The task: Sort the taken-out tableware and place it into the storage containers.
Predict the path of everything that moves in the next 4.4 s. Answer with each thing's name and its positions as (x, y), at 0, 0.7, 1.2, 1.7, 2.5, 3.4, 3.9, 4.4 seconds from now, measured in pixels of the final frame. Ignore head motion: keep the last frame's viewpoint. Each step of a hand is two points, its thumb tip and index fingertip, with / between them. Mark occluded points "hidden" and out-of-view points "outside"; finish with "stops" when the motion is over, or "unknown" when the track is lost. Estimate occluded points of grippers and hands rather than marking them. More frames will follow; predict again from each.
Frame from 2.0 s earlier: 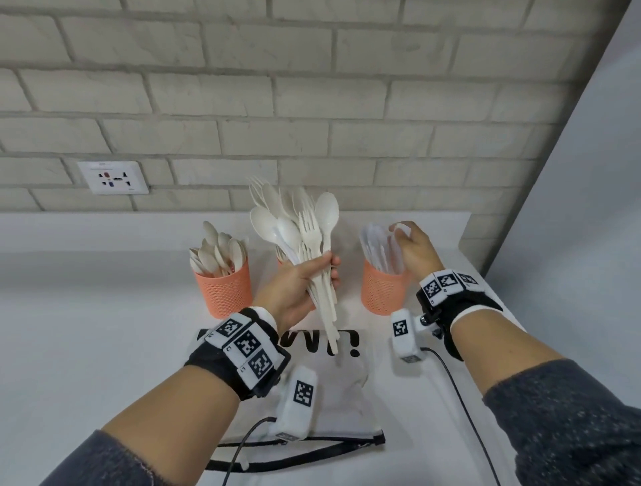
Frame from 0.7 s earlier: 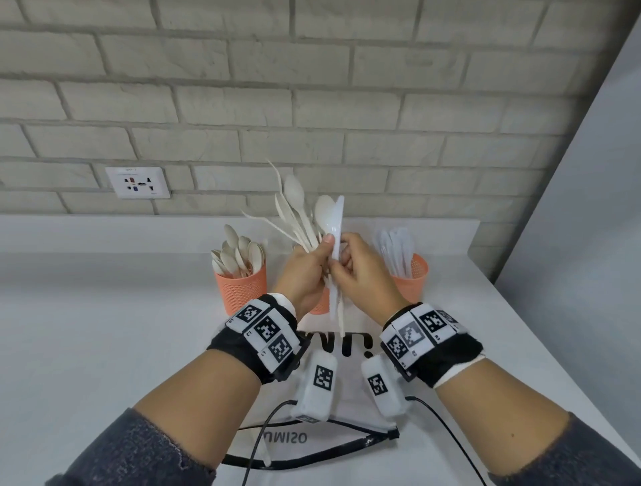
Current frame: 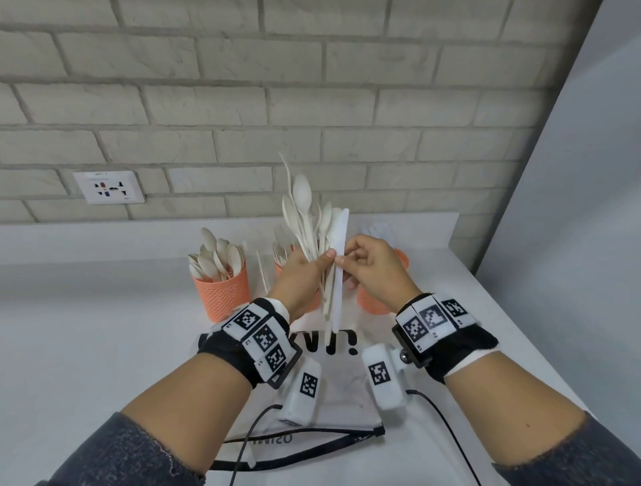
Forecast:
bunch of white plastic spoons and forks: (312, 235) (293, 238) (216, 233) (197, 246) (212, 249) (210, 242) (236, 250) (231, 252)
white plastic knife: (340, 259) (408, 202) hidden hidden hidden hidden hidden hidden
bunch of white plastic forks: hidden hidden hidden hidden (277, 266) (291, 257) (280, 246) (283, 241)
left hand: (332, 250)/(343, 246) (309, 246)/(316, 245) (237, 236)/(245, 243) (222, 254)/(230, 260) (237, 253)/(246, 250) (231, 237)/(239, 253) (262, 261)/(274, 281) (257, 260)/(273, 258)
right hand: (336, 257)/(340, 258) (411, 206)/(411, 204) (320, 236)/(308, 231) (264, 325)/(263, 315) (263, 239)/(258, 250) (268, 259)/(268, 249) (246, 249)/(251, 250) (262, 227)/(255, 236)

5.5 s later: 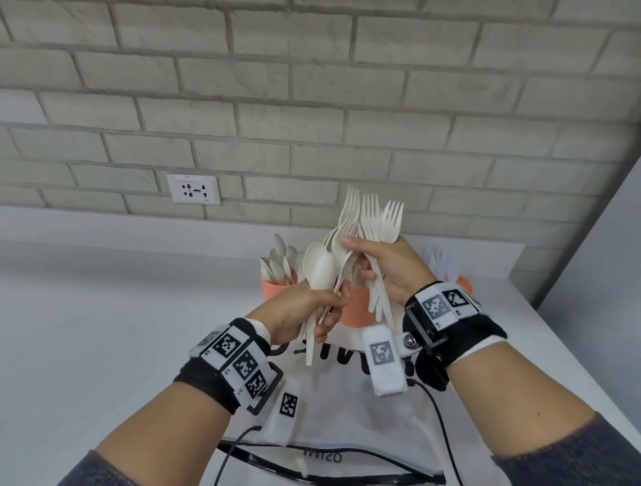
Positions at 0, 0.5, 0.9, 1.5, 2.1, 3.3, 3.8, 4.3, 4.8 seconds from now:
bunch of white plastic spoons and forks: (319, 279) (323, 279) (295, 274) (286, 252) (288, 253) (352, 214) (320, 228) hidden hidden
bunch of white plastic forks: (376, 240) (380, 232) (423, 201) (388, 226) (382, 240) hidden hidden hidden hidden
left hand: (352, 300)/(346, 303) (346, 288)/(341, 310) (317, 282)/(322, 290) (305, 247)/(313, 253) (307, 248)/(316, 252) (284, 252)/(265, 225) (294, 252)/(279, 226) (283, 248)/(275, 235) (281, 280)/(275, 274)
right hand: (341, 239)/(345, 233) (352, 232)/(358, 220) (409, 189)/(406, 187) (371, 228)/(372, 228) (360, 242)/(365, 231) (336, 201)/(340, 208) (309, 220)/(311, 222) (288, 244)/(293, 233) (299, 234)/(296, 230)

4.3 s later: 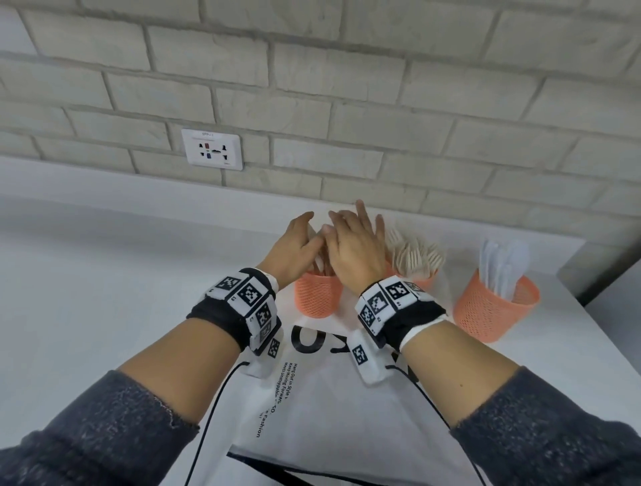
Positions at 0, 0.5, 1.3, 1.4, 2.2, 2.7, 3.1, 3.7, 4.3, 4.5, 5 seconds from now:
white zip bag with black lettering: (351, 413) (351, 413) (363, 379) (371, 378) (359, 398) (381, 389) (363, 415) (452, 432) stops
small bunch of mixed white cutlery: hidden hidden hidden hidden (330, 378) (380, 393) (452, 415) (409, 320) (447, 281) (454, 280) (443, 270)
few white plastic knives: hidden hidden hidden hidden hidden hidden hidden hidden (482, 265) (480, 260) (515, 260)
left hand: (323, 229)/(310, 213) (332, 275)/(323, 266) (339, 451)/(326, 434) (347, 434)/(322, 427) (316, 374)/(341, 360) (302, 369)/(359, 343) (338, 380)/(347, 351) (435, 346)/(434, 351) (467, 288)/(483, 291) (470, 281)/(476, 279) (461, 264)/(483, 271)
right hand: (329, 225)/(332, 211) (353, 217)/(346, 211) (374, 481)/(341, 463) (368, 452)/(339, 429) (329, 406)/(359, 355) (376, 381)/(355, 364) (453, 466)/(432, 441) (396, 360)/(402, 315) (472, 291)/(456, 273) (472, 286)/(473, 304) (503, 284)/(496, 290)

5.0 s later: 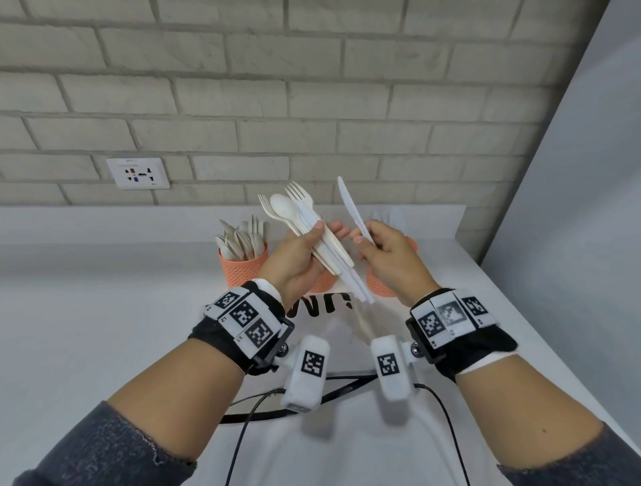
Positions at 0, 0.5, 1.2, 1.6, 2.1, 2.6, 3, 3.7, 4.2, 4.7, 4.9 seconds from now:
small bunch of mixed white cutlery: (312, 233) (305, 228) (295, 236) (268, 237) (318, 245) (312, 245) (288, 234) hidden hidden hidden hidden
few white plastic knives: (356, 215) (352, 235) (350, 264) (372, 270) (404, 207) hidden hidden hidden hidden hidden hidden
pair of white plastic forks: hidden hidden hidden hidden hidden hidden (310, 203) (343, 184) (330, 212) (334, 214) (328, 217)
left hand: (324, 226)/(340, 229) (320, 219)/(323, 213) (300, 216)/(311, 215) (272, 222)/(277, 223) (336, 244)/(345, 239) (328, 239)/(340, 239) (307, 243)/(317, 238) (263, 223)/(271, 234) (270, 227)/(279, 238) stops
right hand: (353, 235)/(347, 239) (344, 261)/(337, 242) (337, 277)/(329, 284) (370, 291)/(365, 292) (394, 209)/(395, 200) (336, 218)/(336, 219) (282, 210)/(301, 201) (337, 166)/(335, 154) (325, 192)/(318, 202) (326, 200)/(316, 214) (315, 215)/(330, 209)

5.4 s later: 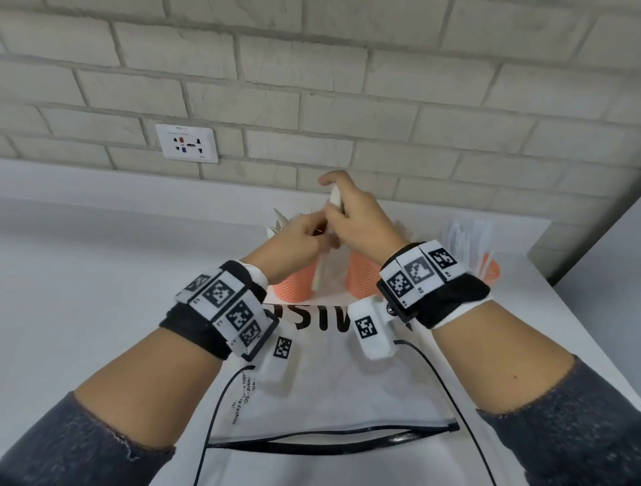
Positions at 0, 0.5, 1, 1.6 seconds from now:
white zip bag with black lettering: (325, 381) (325, 381) (325, 381) (344, 345)
left hand: (337, 236)/(343, 234) (310, 268)/(274, 207) (296, 261)/(254, 208) (288, 319)/(285, 322)
right hand: (327, 202)/(319, 179) (338, 198)/(333, 191) (311, 229)/(313, 190) (404, 384)/(374, 349)

